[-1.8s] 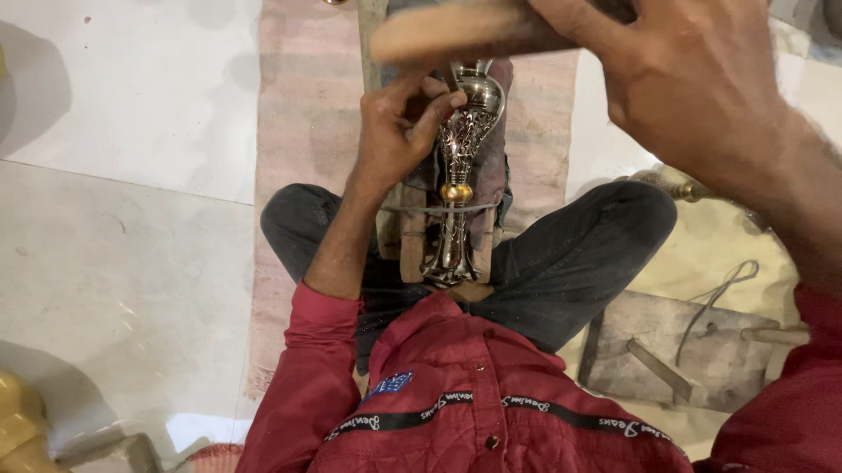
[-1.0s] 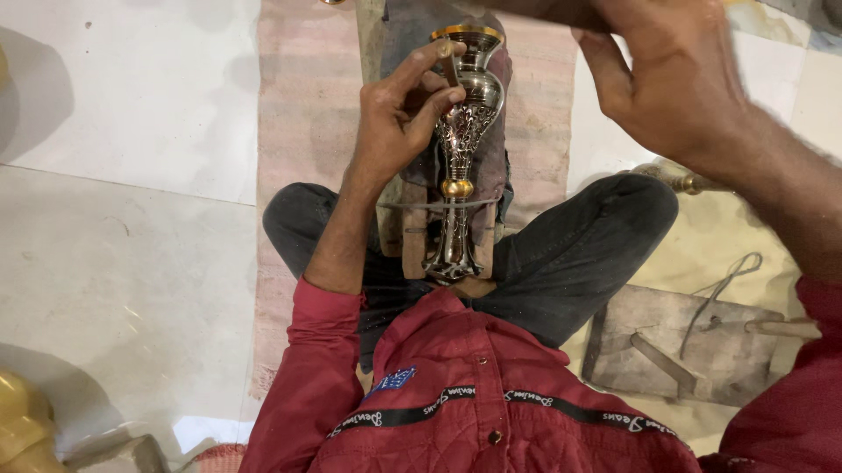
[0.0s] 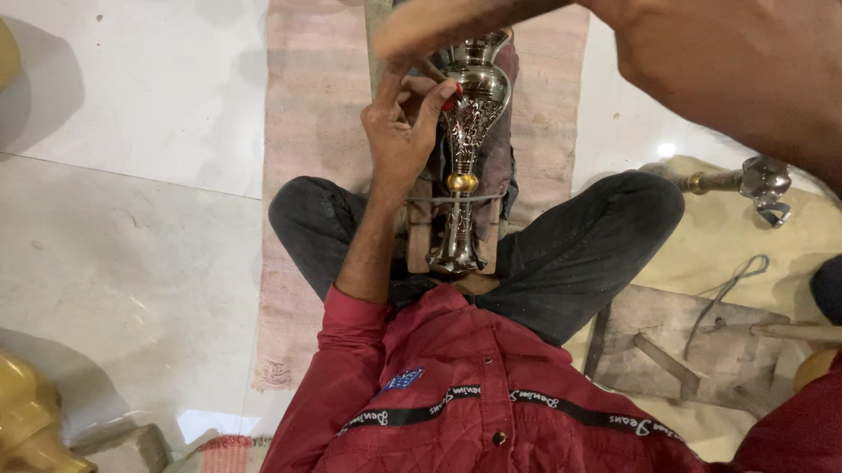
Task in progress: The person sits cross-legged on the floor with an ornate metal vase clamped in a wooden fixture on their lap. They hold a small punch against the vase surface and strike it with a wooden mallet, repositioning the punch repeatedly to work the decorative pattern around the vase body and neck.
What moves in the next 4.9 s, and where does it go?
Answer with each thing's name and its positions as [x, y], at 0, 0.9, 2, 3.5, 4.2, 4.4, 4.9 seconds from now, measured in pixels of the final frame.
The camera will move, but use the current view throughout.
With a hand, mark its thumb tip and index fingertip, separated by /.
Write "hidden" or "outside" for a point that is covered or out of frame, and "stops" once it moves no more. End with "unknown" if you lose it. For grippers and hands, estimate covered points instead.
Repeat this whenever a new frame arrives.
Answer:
flat wooden mallet stick: [493, 13] [389, 13] [538, 93] [605, 70] [611, 66] [602, 67] [647, 61]
small metal punch: [434, 72] [433, 68] [415, 74] [506, 57] [508, 60] [506, 61] [514, 54]
left hand: [449, 87]/[424, 48] [446, 87]/[421, 40] [434, 99]/[417, 48] [482, 82]/[512, 39] [473, 77]/[517, 42] [474, 77]/[520, 43] [481, 75]/[526, 35]
right hand: [622, 22]/outside [600, 26]/[610, 19] [567, 144]/[572, 88] [608, 131]/[623, 73] [626, 116]/[647, 57] [634, 114]/[653, 58] [649, 110]/[673, 50]

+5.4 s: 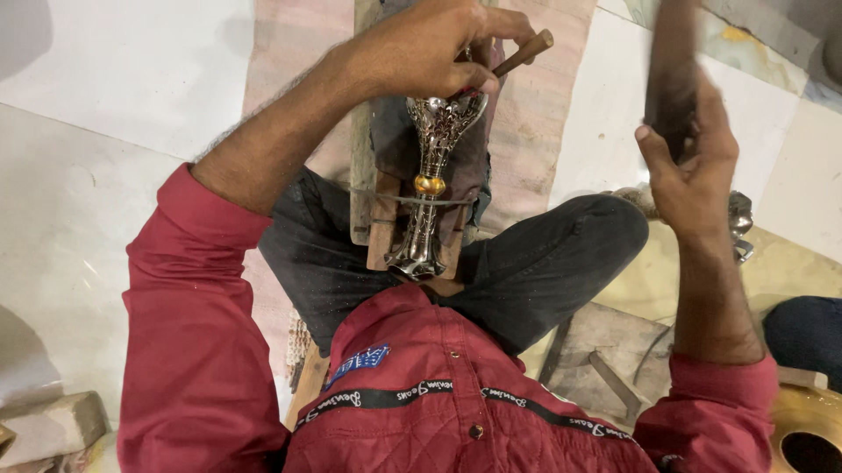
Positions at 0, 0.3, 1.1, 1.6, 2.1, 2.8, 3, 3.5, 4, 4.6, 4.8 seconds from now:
flat wooden mallet stick: [672, 72] [663, 79] [656, 68] [682, 69] [682, 68] [686, 63] [667, 62] [680, 61] [681, 60] [628, 50] [595, 48]
small metal punch: [518, 56] [516, 56] [517, 56] [515, 60] [513, 66] [511, 65] [509, 66] [501, 66] [495, 67] stops
left hand: [482, 76]/[532, 38] [480, 75]/[528, 37] [490, 80]/[516, 55] [488, 81]/[531, 34] [491, 97]/[529, 43] [488, 96]/[523, 46] [487, 98]/[520, 48] [484, 98]/[514, 42] [475, 97]/[500, 42] [479, 98]/[507, 45] [478, 99]/[503, 57]
right hand: [646, 132]/[681, 70] [646, 131]/[664, 71] [660, 121]/[684, 67] [661, 125]/[699, 47] [652, 126]/[679, 57] [654, 118]/[688, 53] [650, 123]/[685, 41] [659, 115]/[678, 55] [667, 110]/[679, 48] [671, 106]/[692, 45] [666, 113]/[654, 51]

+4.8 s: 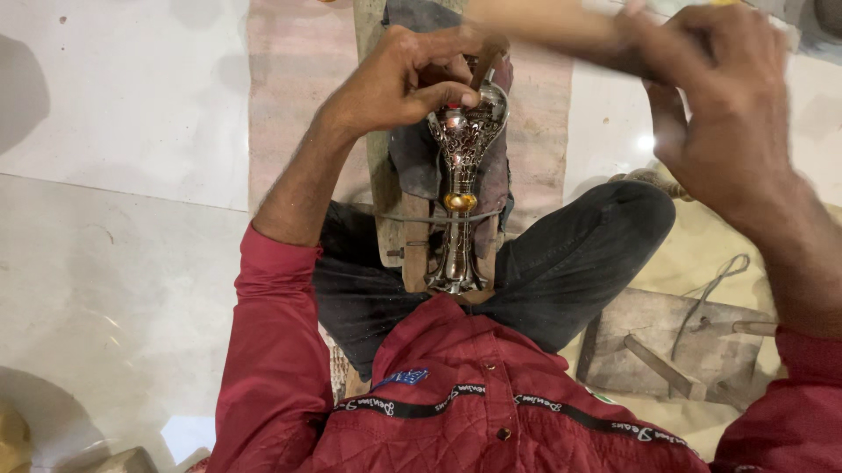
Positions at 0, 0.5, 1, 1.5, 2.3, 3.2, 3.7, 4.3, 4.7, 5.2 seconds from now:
flat wooden mallet stick: [585, 34] [580, 34] [573, 27] [567, 18] [656, 23] [550, 23] [542, 21] [597, 118] [530, 133] [484, 177]
small metal punch: [482, 70] [477, 72] [474, 70] [470, 65] [465, 68] [453, 76] [450, 79] [505, 65] [482, 55] [478, 95]
left hand: [471, 98]/[491, 54] [470, 97]/[490, 41] [469, 100]/[487, 53] [464, 95]/[474, 58] [465, 98]/[480, 63] [455, 99]/[453, 94] [447, 101]/[453, 91] [494, 96]/[512, 37] [469, 87]/[492, 45] [457, 117]/[487, 97]
right hand: [664, 88]/[647, 30] [679, 87]/[658, 23] [667, 74]/[653, 17] [651, 65]/[638, 4] [658, 65]/[641, 12] [670, 61]/[617, 18] [661, 47]/outside [575, 176]/[590, 129] [523, 198]/[536, 157] [493, 227]/[504, 178]

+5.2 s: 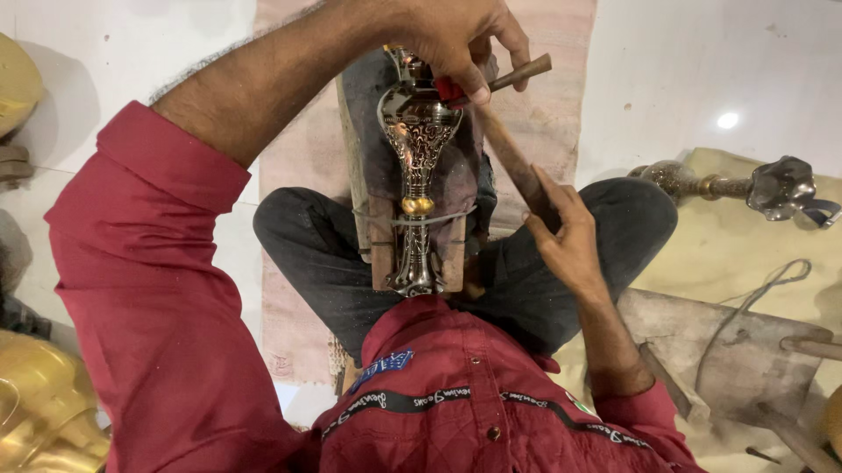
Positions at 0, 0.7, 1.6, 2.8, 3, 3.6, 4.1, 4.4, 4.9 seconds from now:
flat wooden mallet stick: [517, 164] [624, 102] [602, 95] [625, 68] [631, 66] [700, 54] [660, 49] [629, 85] [660, 37]
small metal punch: [507, 79] [511, 75] [516, 65] [527, 51] [534, 43] [543, 45] [548, 36] stops
left hand: [483, 103]/[517, 80] [488, 103]/[521, 67] [491, 95]/[524, 67] [502, 88]/[537, 54] [505, 79]/[541, 35] [516, 83]/[555, 49] [524, 69]/[562, 7] [518, 70]/[555, 24] [520, 75]/[547, 46]
right hand: [526, 217]/[538, 166] [585, 172]/[625, 111] [601, 156]/[639, 92] [645, 127]/[686, 56] [643, 134]/[671, 59] [667, 122]/[707, 46] [683, 118]/[697, 48] [671, 138]/[674, 67] [720, 93]/[740, 28]

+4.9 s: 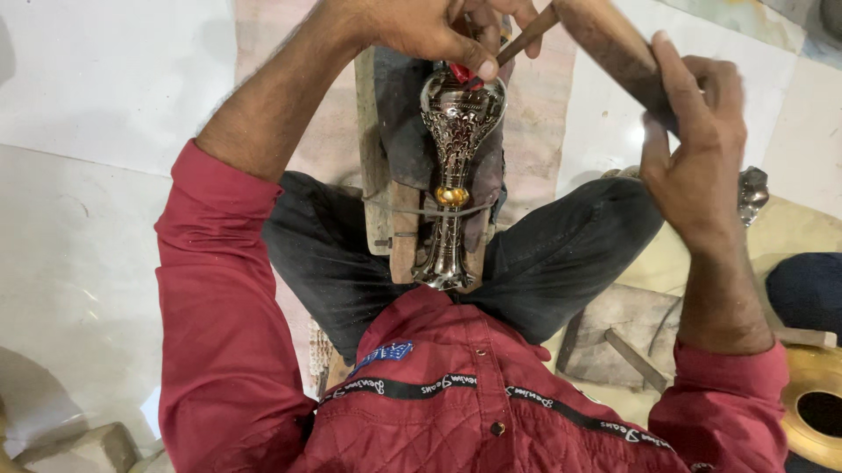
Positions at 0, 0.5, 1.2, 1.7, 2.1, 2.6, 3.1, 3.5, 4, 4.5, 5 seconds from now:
flat wooden mallet stick: [618, 55] [590, 100] [690, 40] [610, 65] [741, 34] [622, 49] [576, 114] [556, 110] [522, 122] [583, 108] [551, 113]
small metal punch: [521, 41] [512, 33] [511, 31] [502, 30] [501, 36] [474, 26] [503, 32] [508, 42] [481, 71] [485, 73] [488, 66]
left hand: [493, 76]/[518, 51] [487, 72]/[502, 48] [489, 68]/[508, 39] [482, 71]/[489, 54] [484, 68]/[506, 35] [472, 43]/[470, 35] [495, 67]/[500, 20] [489, 74]/[502, 32] [468, 91]/[479, 77] [474, 93]/[490, 76] [470, 89]/[492, 71]
right hand: [662, 111]/[686, 56] [630, 151]/[630, 85] [687, 85]/[719, 10] [675, 115]/[671, 48] [722, 83]/[712, 24] [675, 121]/[675, 47] [556, 172]/[570, 129] [544, 163]/[561, 119] [517, 190]/[536, 136] [546, 173]/[577, 116] [541, 181]/[565, 123]

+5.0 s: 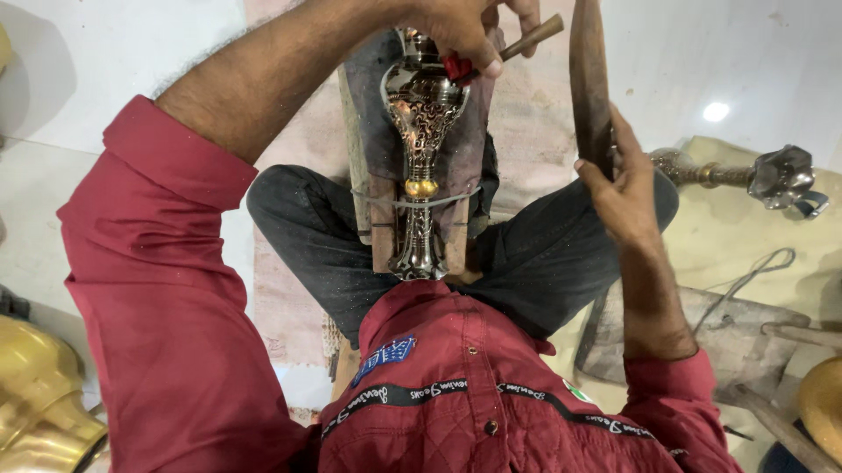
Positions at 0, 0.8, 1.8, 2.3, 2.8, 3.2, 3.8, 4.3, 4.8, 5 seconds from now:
flat wooden mallet stick: [591, 92] [663, 74] [580, 87] [553, 105] [666, 56] [668, 49] [659, 52] [661, 52] [552, 94] [647, 49]
small metal punch: [518, 46] [529, 37] [509, 18] [518, 17] [526, 15] [534, 14] [534, 19] [525, 26] [504, 12] [508, 9]
left hand: [499, 72]/[523, 51] [515, 66]/[543, 31] [502, 43]/[484, 28] [499, 51]/[474, 44] [506, 46]/[488, 31] [507, 48]/[492, 23] [511, 51]/[510, 17] [504, 50]/outside [488, 47]/outside [489, 44]/outside
right hand: [580, 165]/[607, 102] [604, 129]/[664, 63] [582, 160]/[591, 100] [574, 146]/[579, 97] [634, 97]/[657, 30] [638, 92]/[664, 30] [633, 100]/[667, 35] [629, 102]/[662, 40] [593, 135]/[592, 82] [622, 90]/[647, 26]

